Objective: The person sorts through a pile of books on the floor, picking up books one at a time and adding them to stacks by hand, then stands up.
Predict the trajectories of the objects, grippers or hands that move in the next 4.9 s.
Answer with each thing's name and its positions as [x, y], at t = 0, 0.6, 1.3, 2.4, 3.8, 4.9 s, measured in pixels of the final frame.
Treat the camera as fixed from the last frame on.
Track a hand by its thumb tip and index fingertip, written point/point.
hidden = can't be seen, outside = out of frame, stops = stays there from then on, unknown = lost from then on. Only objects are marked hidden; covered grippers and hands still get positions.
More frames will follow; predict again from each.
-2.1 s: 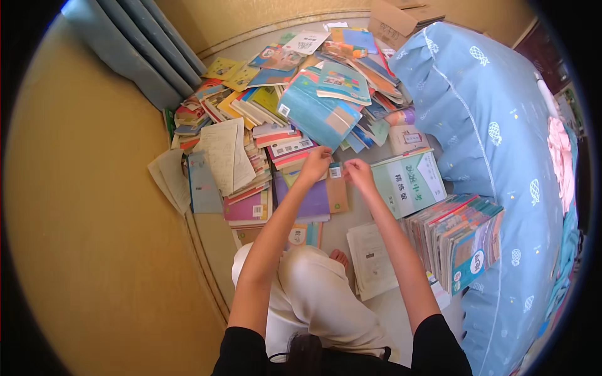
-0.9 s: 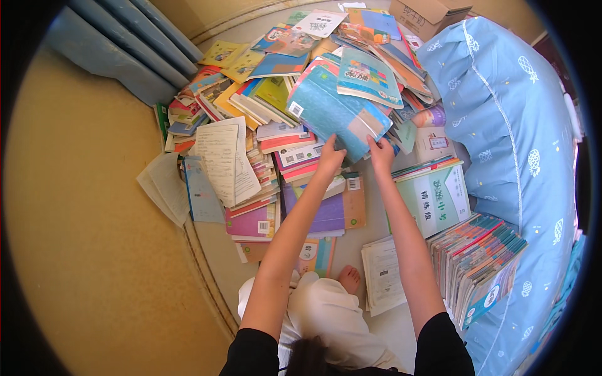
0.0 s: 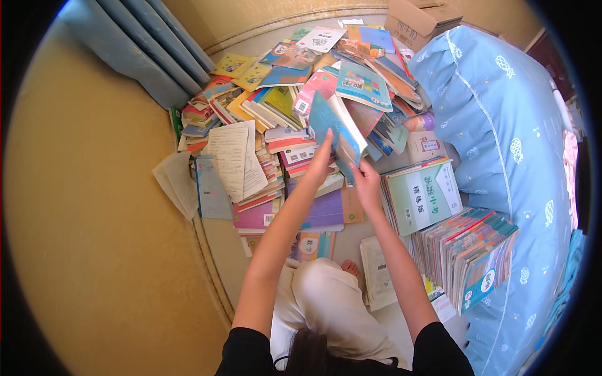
blue geography textbook: [337, 133] [319, 176] [361, 237] [493, 302] [494, 277] [493, 274]
left hand: [331, 131]/[330, 142] [313, 172]/[316, 167] [332, 268]/[340, 238] [454, 298]/[462, 282] [473, 253]/[481, 245] [469, 254]/[475, 243]
right hand: [353, 166]/[353, 156] [341, 211]/[333, 200] [412, 234]/[399, 211] [472, 312]/[483, 297] [474, 288]/[477, 282] [475, 292]/[478, 286]

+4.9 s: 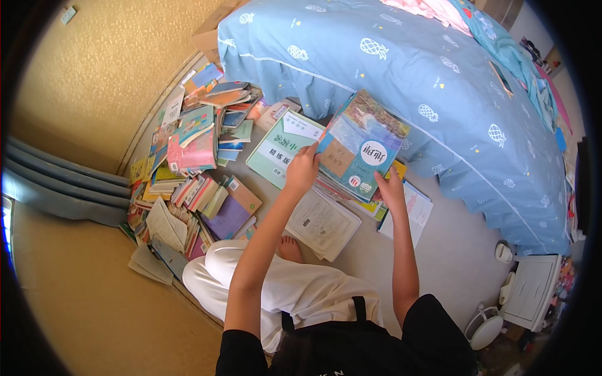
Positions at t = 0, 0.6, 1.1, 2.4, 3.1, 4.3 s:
blue geography textbook: [362, 146] [363, 146] [364, 146] [364, 141] [375, 146] [375, 146]
left hand: [318, 156]/[317, 144] [320, 155]/[319, 145] [320, 155]/[318, 147] [251, 161]/[246, 153] [217, 193]/[214, 185] [198, 144]/[191, 134]
right hand: [378, 174]/[382, 168] [378, 178]/[387, 166] [380, 176]/[386, 168] [361, 176]/[369, 162] [248, 204]/[247, 201] [224, 129]/[215, 120]

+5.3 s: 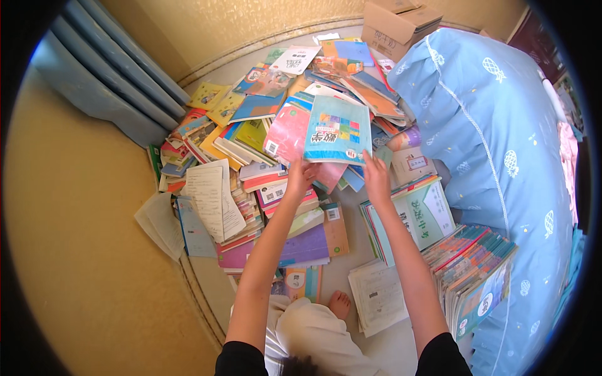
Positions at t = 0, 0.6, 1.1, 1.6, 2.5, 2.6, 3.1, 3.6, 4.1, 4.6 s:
turquoise math textbook: [338, 130] [343, 171] [342, 192] [349, 233] [480, 310] [495, 314] [489, 306] [490, 297] stops
left hand: [299, 155]/[309, 156] [320, 191]/[323, 190] [318, 212]/[318, 206] [325, 253]/[325, 241] [436, 338]/[444, 320] [463, 334]/[470, 316] [475, 305]/[473, 288] [470, 292]/[467, 278] [471, 289]/[473, 274] [470, 286]/[476, 272]
right hand: [366, 169]/[366, 152] [370, 219]/[371, 201] [365, 234]/[369, 218] [373, 270]/[386, 250] [440, 348]/[457, 325] [449, 349]/[467, 328] [452, 338]/[464, 325] [455, 332]/[464, 319] [456, 329]/[465, 318] [459, 326]/[465, 316]

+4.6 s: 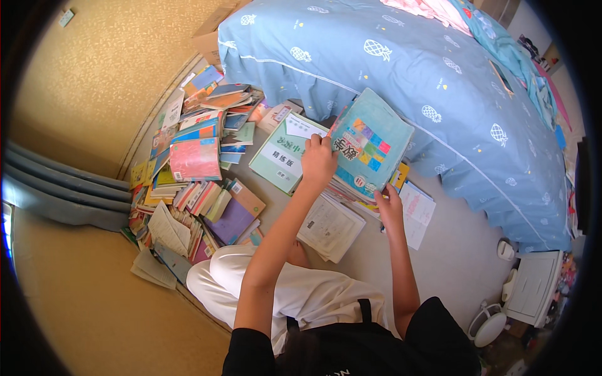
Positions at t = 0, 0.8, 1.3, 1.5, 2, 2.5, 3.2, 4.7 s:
turquoise math textbook: [370, 144] [365, 147] [362, 146] [364, 146] [357, 142] [353, 141] [359, 144] [360, 141]
left hand: [337, 155]/[328, 141] [315, 136]/[322, 142] [298, 147]/[317, 154] [302, 150]/[317, 156] [302, 152]/[309, 155] [300, 152]/[308, 156] [292, 150]/[304, 152] [264, 164]/[282, 162]
right hand: [376, 193]/[384, 183] [394, 163]/[389, 158] [392, 160]/[382, 155] [393, 160]/[384, 155] [385, 155]/[381, 151] [381, 153]/[378, 149] [389, 164]/[389, 158] [338, 129]/[352, 109]

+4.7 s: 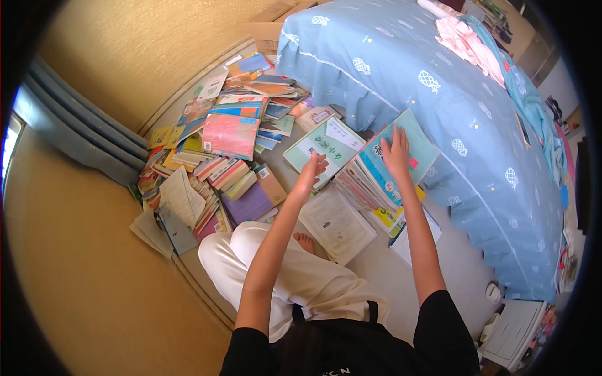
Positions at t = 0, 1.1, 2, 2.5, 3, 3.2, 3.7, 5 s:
pink Chinese textbook: [229, 136] [229, 136] [229, 135] [229, 136] [226, 143] [220, 144] [211, 156] [228, 182]
left hand: [313, 153]/[325, 157] [236, 175]/[243, 172] [230, 153]/[236, 158] [232, 153]/[240, 157] [230, 158]/[238, 162] [225, 159]/[233, 165] [207, 160]/[225, 164] [221, 200]/[230, 189]
right hand: [382, 141]/[397, 127] [263, 175]/[262, 178] [255, 149]/[263, 148] [256, 150]/[261, 148] [246, 162]/[248, 159] [239, 166]/[239, 162] [241, 180]/[236, 171] [278, 179]/[273, 176]

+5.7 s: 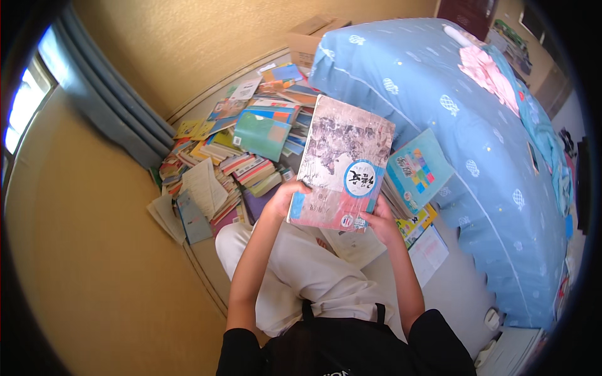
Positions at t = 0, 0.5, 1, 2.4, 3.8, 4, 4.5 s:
pink Chinese textbook: [341, 164] [389, 171] [423, 173] [423, 169] [418, 171] stops
left hand: [306, 191]/[321, 175] [359, 179]/[363, 169] [378, 172]/[381, 163] [381, 170]/[387, 158] [366, 178]/[369, 170] [350, 180]/[352, 175] [286, 174]/[289, 171]
right hand: [362, 213]/[366, 190] [395, 217]/[405, 198] [421, 209]/[429, 197] [422, 198]/[423, 192] [420, 208]/[425, 198] [391, 210]/[388, 204] [316, 196]/[313, 195]

